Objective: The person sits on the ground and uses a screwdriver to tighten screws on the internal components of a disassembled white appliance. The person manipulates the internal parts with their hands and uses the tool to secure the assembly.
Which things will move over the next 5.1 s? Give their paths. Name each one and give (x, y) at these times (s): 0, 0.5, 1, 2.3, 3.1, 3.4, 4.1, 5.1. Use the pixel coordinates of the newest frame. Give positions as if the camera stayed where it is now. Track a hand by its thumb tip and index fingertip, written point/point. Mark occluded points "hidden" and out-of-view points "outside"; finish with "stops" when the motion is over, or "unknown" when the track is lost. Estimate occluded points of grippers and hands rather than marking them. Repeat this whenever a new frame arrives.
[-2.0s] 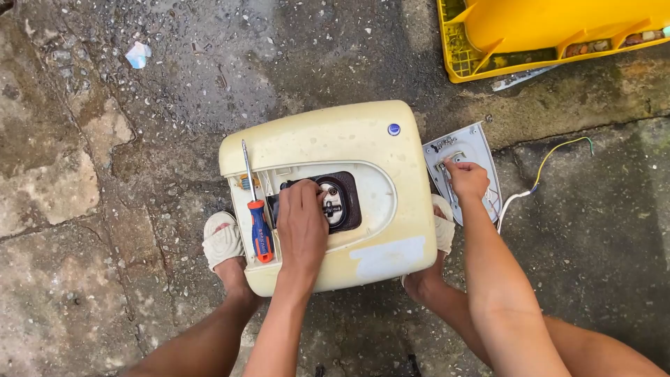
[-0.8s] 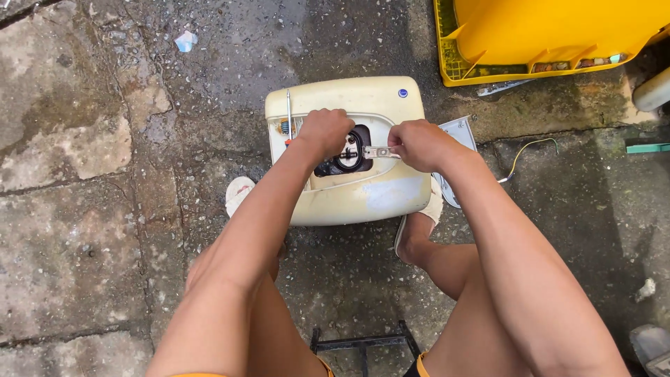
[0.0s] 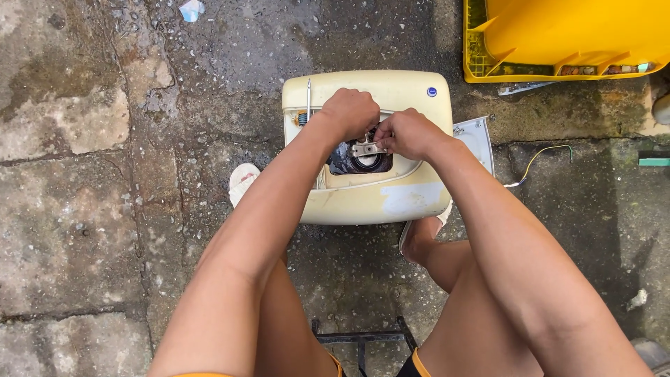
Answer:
left hand: (362, 131)/(364, 129) (361, 132)/(362, 128) (359, 135)/(359, 130) (355, 135)/(359, 132) (357, 137)/(356, 133) (356, 138)/(356, 134) (357, 138)/(357, 134) (353, 141)/(349, 137)
right hand: (380, 144)/(379, 145) (387, 138)/(384, 135) (384, 148)/(381, 141) (392, 154)/(386, 142) (390, 154)/(382, 141) (390, 154)/(382, 141) (382, 152)/(380, 142) (489, 137)/(486, 137)

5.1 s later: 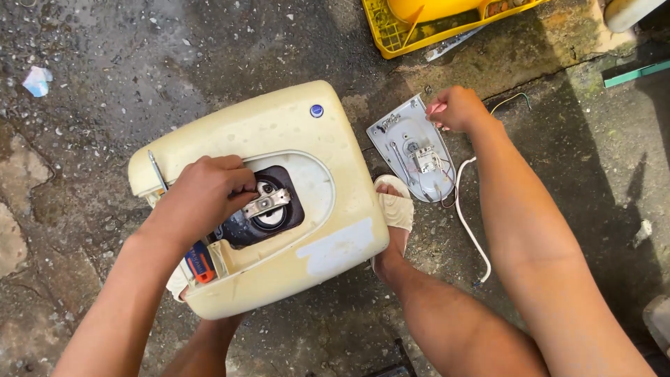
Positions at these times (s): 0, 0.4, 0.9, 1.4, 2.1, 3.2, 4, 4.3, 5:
flat metal bracket: (267, 203) (266, 205) (269, 205) (272, 205) (268, 209) (275, 203) (277, 189) (281, 190) (274, 193)
small metal nut: hidden hidden hidden hidden (401, 116) (417, 113) (306, 203) (279, 201) hidden
left hand: (253, 198)/(245, 195) (251, 196)/(247, 190) (257, 197)/(252, 192) (261, 196)/(254, 193) (256, 202)/(250, 196) (263, 194)/(247, 197) (261, 182)/(254, 181) (265, 182)/(260, 180) (264, 179)/(259, 176)
right hand: (431, 117)/(428, 117) (410, 120)/(405, 118) (396, 125)/(394, 124) (404, 121)/(405, 121) (404, 117)/(401, 117) (417, 113)/(418, 113) (314, 194)/(312, 194) (288, 197)/(278, 199) (278, 197)/(272, 195)

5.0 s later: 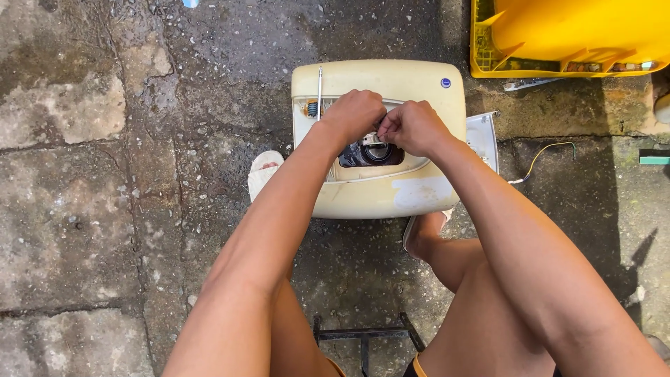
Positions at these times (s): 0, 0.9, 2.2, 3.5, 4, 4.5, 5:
right hand: (384, 139)/(380, 137) (398, 145)/(396, 132) (405, 138)/(400, 134) (393, 140)/(387, 140) stops

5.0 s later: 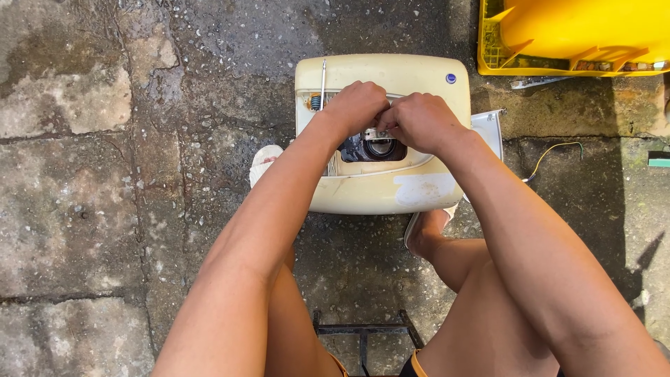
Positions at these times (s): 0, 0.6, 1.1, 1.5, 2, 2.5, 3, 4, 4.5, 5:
right hand: (393, 132)/(388, 132) (397, 130)/(392, 131) (397, 129)/(392, 130) (396, 128)/(389, 128) (397, 129)/(389, 130) (396, 133)/(388, 133) (400, 126)/(396, 126) (404, 129)/(396, 132) (415, 122)/(404, 118) (475, 102)/(457, 92)

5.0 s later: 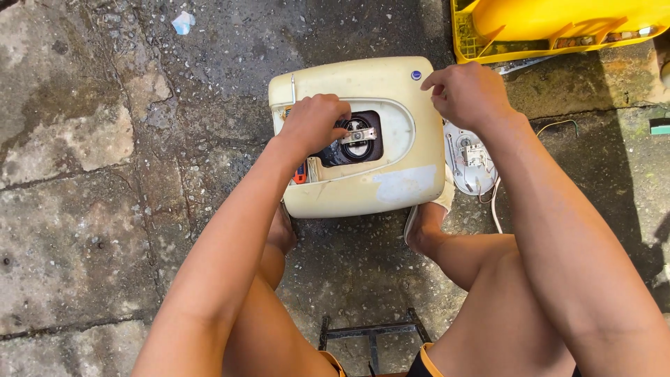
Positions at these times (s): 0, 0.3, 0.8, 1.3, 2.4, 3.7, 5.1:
small metal wrench: (452, 154) (452, 154) (452, 144) (481, 105) (364, 124) (364, 127) (362, 131)
left hand: (346, 135)/(343, 120) (350, 141)/(352, 121) (351, 119)/(351, 99) (346, 88)/(344, 69) (334, 117)/(329, 90) (315, 105)/(308, 80) (323, 106)/(315, 82)
right hand: (441, 94)/(424, 88) (520, 91)/(522, 111) (456, 155)/(455, 149) (474, 111)/(471, 111) (383, 113)/(372, 115) (381, 112)/(384, 117) (370, 115)/(386, 121)

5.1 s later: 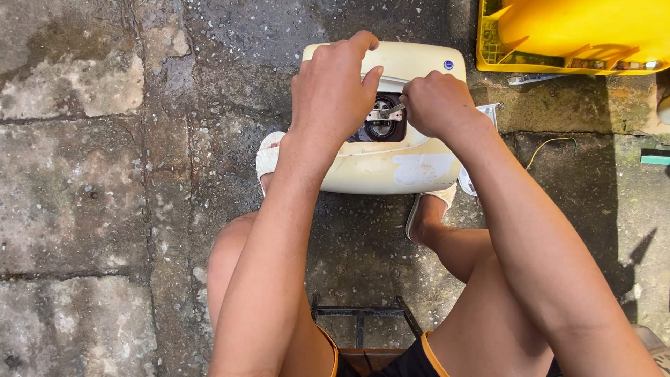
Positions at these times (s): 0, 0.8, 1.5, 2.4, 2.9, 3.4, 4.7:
right hand: (404, 95)/(417, 104) (424, 100)/(404, 106) (405, 97)/(414, 100) (422, 98)/(411, 107) (424, 98)/(412, 108) (402, 97)/(417, 108) (423, 100)/(409, 107)

